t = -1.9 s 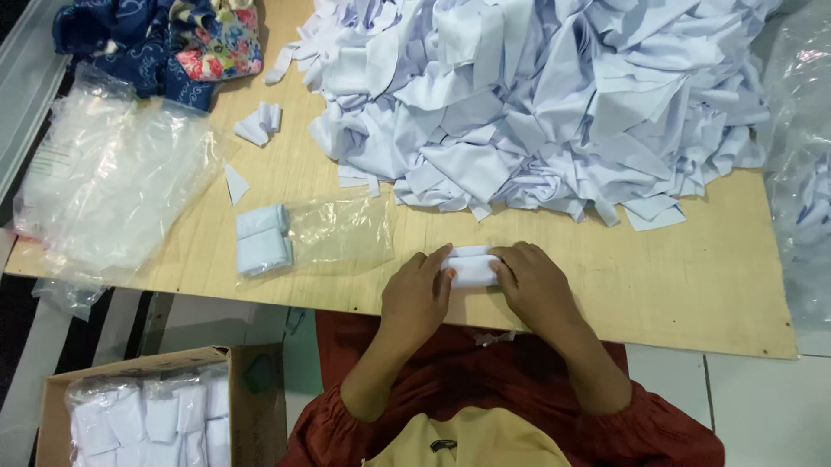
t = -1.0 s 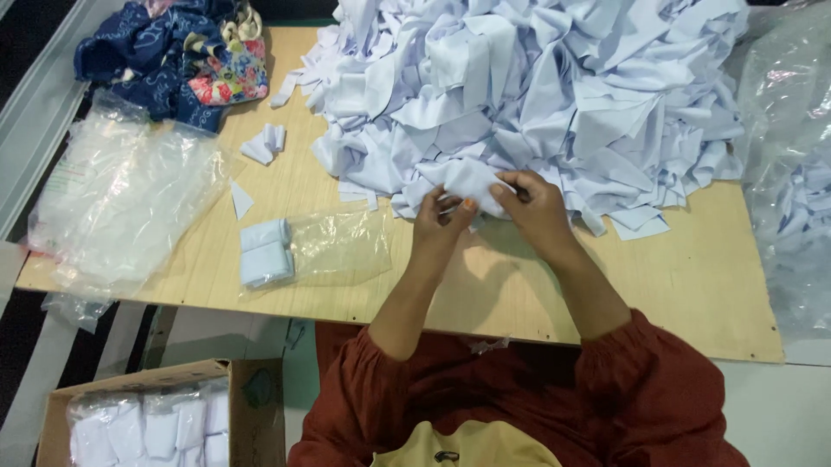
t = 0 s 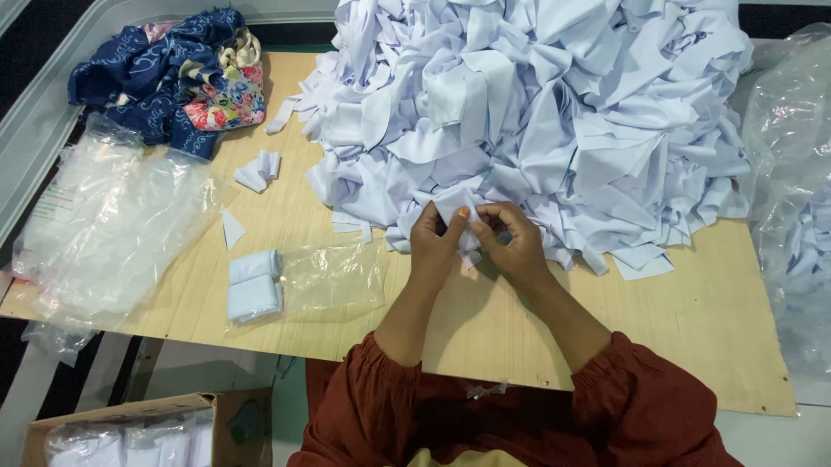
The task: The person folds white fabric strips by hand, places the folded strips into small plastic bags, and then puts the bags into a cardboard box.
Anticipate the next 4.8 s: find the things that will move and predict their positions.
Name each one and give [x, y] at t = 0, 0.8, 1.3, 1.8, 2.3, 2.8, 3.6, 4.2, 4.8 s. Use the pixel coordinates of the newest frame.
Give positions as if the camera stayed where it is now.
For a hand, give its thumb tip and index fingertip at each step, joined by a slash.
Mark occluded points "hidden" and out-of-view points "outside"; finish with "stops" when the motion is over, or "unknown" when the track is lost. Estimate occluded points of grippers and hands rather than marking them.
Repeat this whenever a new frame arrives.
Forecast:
folded white fabric strip: [461, 210] [452, 219] [472, 219] [470, 223] [463, 230] [454, 281] [466, 273] [465, 293] [438, 295]
small clear plastic bag with folded strips: [305, 282] [305, 282] [305, 282] [305, 282] [305, 282] [347, 292] [363, 297] [367, 299] [373, 300]
left hand: [468, 210]/[462, 207] [453, 210]/[441, 198] [472, 212]/[454, 184] [459, 211]/[457, 196] [374, 273]/[359, 281] [422, 310]/[420, 309] [442, 316]/[434, 319] [436, 311]/[434, 320] [457, 345]/[441, 317]
right hand: [469, 223]/[473, 214] [476, 231]/[475, 200] [485, 213]/[487, 199] [482, 223]/[481, 203] [474, 224]/[474, 208] [465, 272]/[456, 258] [475, 263]/[469, 246] [471, 287]/[463, 276] [445, 288]/[448, 280]

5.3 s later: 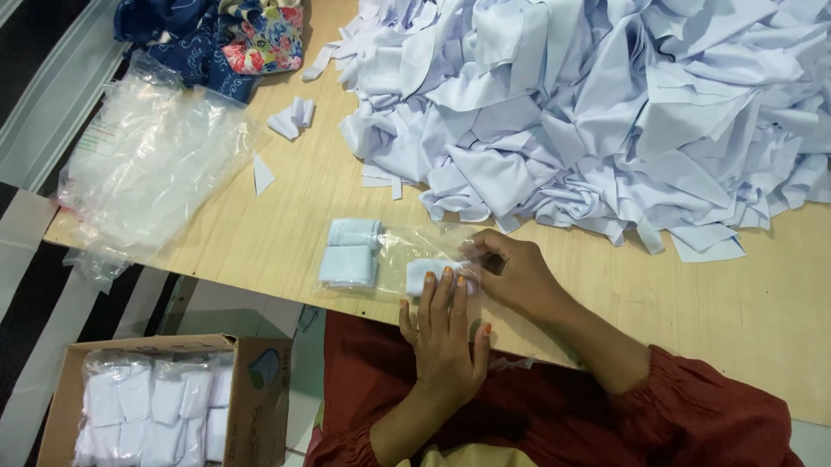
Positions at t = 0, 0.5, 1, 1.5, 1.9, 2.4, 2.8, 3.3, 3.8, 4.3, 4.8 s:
folded white fabric strip: [436, 276] [413, 278] [396, 277] [395, 279] [419, 276] [439, 276] [478, 286] [475, 284] stops
small clear plastic bag with folded strips: [400, 262] [393, 262] [389, 262] [389, 263] [390, 262] [405, 262] [444, 269] [446, 267] stops
left hand: [485, 323]/[466, 281] [483, 324]/[457, 278] [483, 323]/[455, 280] [459, 320]/[441, 279] [429, 279]/[418, 241] [446, 278]/[437, 241] [481, 293]/[473, 249] [474, 291]/[470, 247] [472, 301]/[475, 251] [474, 282]/[477, 242] [473, 280]/[478, 240]
right hand: [470, 270]/[461, 251] [462, 268]/[452, 262] [457, 279]/[447, 253] [461, 289]/[439, 275] [450, 289]/[433, 282] [479, 299]/[461, 292] [502, 328]/[489, 290] [465, 360]/[478, 292] [473, 348]/[477, 293] stops

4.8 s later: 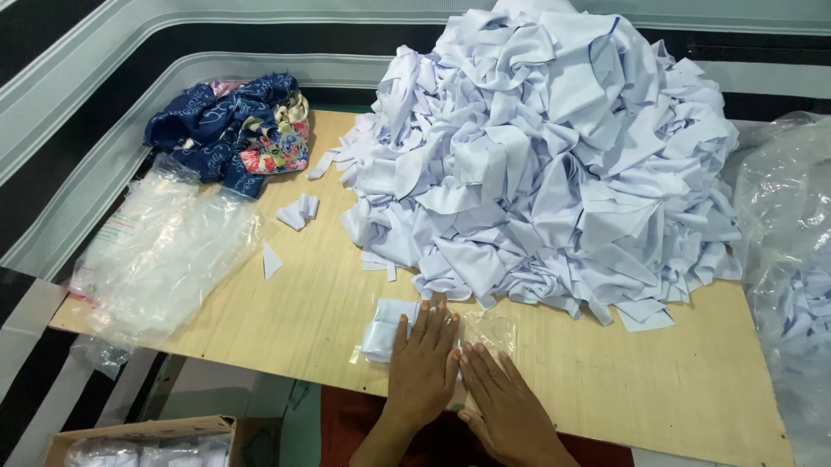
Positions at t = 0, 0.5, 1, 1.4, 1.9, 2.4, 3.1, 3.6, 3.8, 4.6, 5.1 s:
folded white fabric strip: [454, 355] [452, 354] [382, 335] stops
small clear plastic bag with folded strips: [438, 339] [438, 338] [393, 318] stops
white fabric strip with blue edge: hidden hidden hidden [571, 11] [656, 38] [622, 299] [560, 343] [568, 373] [553, 375] [667, 383] [626, 373]
left hand: [456, 351]/[458, 317] [461, 355]/[443, 305] [518, 105]/[523, 68] [562, 22]/[555, 10] [641, 25]/[626, 26] [592, 335]/[590, 287] [556, 372]/[552, 380] [534, 392]/[534, 387] [523, 396]/[527, 394] [490, 359]/[494, 338] [443, 336]/[449, 318]
right hand: [459, 410]/[459, 359] [467, 405]/[461, 354] [631, 89]/[640, 82] [578, 21]/[583, 14] outside [685, 309]/[678, 302] [597, 343]/[604, 340] [582, 373]/[580, 374] [567, 354]/[573, 349] outside [797, 400]/[825, 387]

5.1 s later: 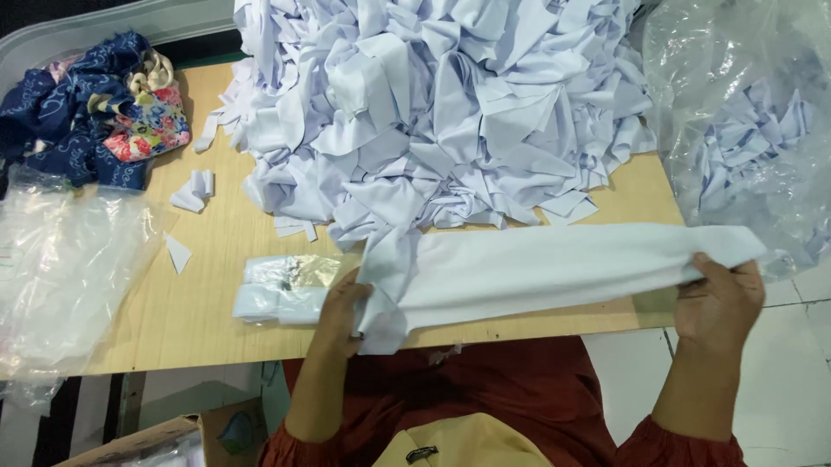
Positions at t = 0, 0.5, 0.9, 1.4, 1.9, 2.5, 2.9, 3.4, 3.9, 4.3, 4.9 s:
white fabric strip with blue edge: [545, 274] [575, 270] [484, 277] [485, 282] [503, 287] [498, 287] [497, 289] [525, 291] [476, 294] [478, 296] [450, 295]
left hand: [371, 286]/[377, 266] [362, 278]/[353, 255] [383, 272]/[414, 271] [414, 293]/[414, 285] [417, 290]/[418, 297] [412, 284]/[397, 276] [394, 295]/[389, 269] [409, 306]/[407, 291] [439, 299]/[437, 298] [436, 305]/[429, 287] [427, 307]/[427, 303]

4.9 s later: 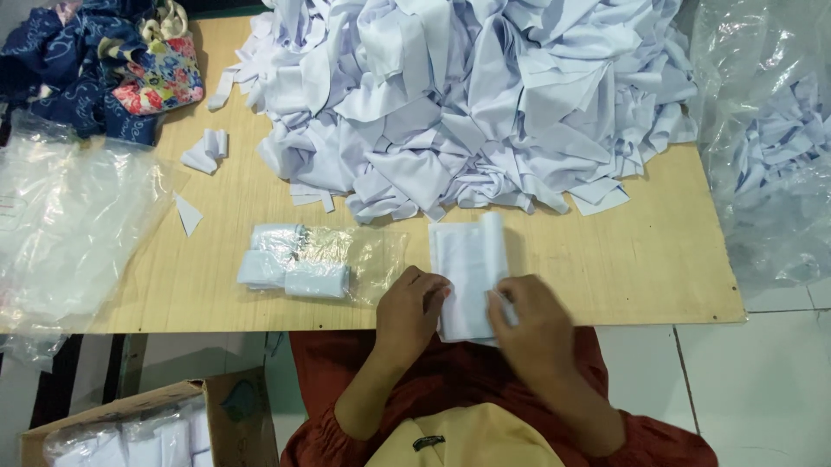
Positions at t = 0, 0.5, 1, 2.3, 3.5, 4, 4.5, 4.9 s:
white fabric strip with blue edge: [470, 278] [470, 283] [470, 284] [462, 295] [513, 261] [516, 262] [519, 260] [525, 254]
left hand: [444, 288]/[444, 284] [449, 273]/[440, 270] [461, 282]/[469, 265] [436, 358]/[437, 361] [466, 264]/[458, 253] [474, 254]/[470, 253] [512, 244]/[503, 251] [511, 224]/[505, 251]
right hand: [489, 292]/[497, 290] [520, 303]/[513, 296] [500, 348]/[500, 341] [456, 258]/[449, 248] [559, 235]/[571, 219] [565, 230]/[572, 225] [466, 318]/[472, 302] [485, 292]/[485, 290]

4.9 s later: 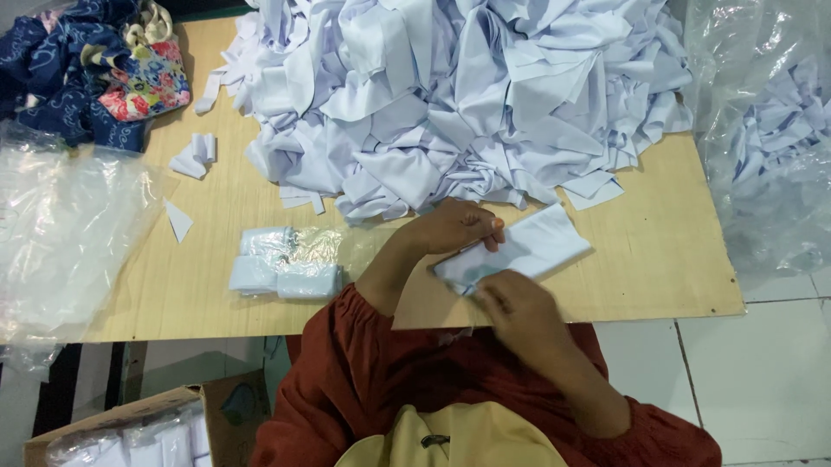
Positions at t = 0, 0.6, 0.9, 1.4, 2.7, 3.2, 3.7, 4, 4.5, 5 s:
white fabric strip with blue edge: [517, 252] [539, 242] [534, 253] [526, 257] [521, 262] [530, 249] [533, 252] [521, 268] [524, 270] [529, 262]
left hand: [502, 222]/[497, 249] [508, 233]/[498, 232] [502, 255]/[486, 252] [492, 285]/[503, 262] [485, 285]/[492, 275] [506, 241]/[498, 233] [503, 250]/[503, 241] [478, 292]/[496, 282] [494, 278]/[489, 270] [502, 257]/[497, 244]
right hand: [478, 291]/[478, 288] [568, 253]/[580, 242] [517, 297]/[520, 278] [532, 294]/[531, 283] [533, 302]/[534, 286] [553, 262]/[568, 245] [547, 272]/[572, 237] [559, 303]/[538, 290] [541, 279]/[552, 277] [552, 262]/[565, 257]

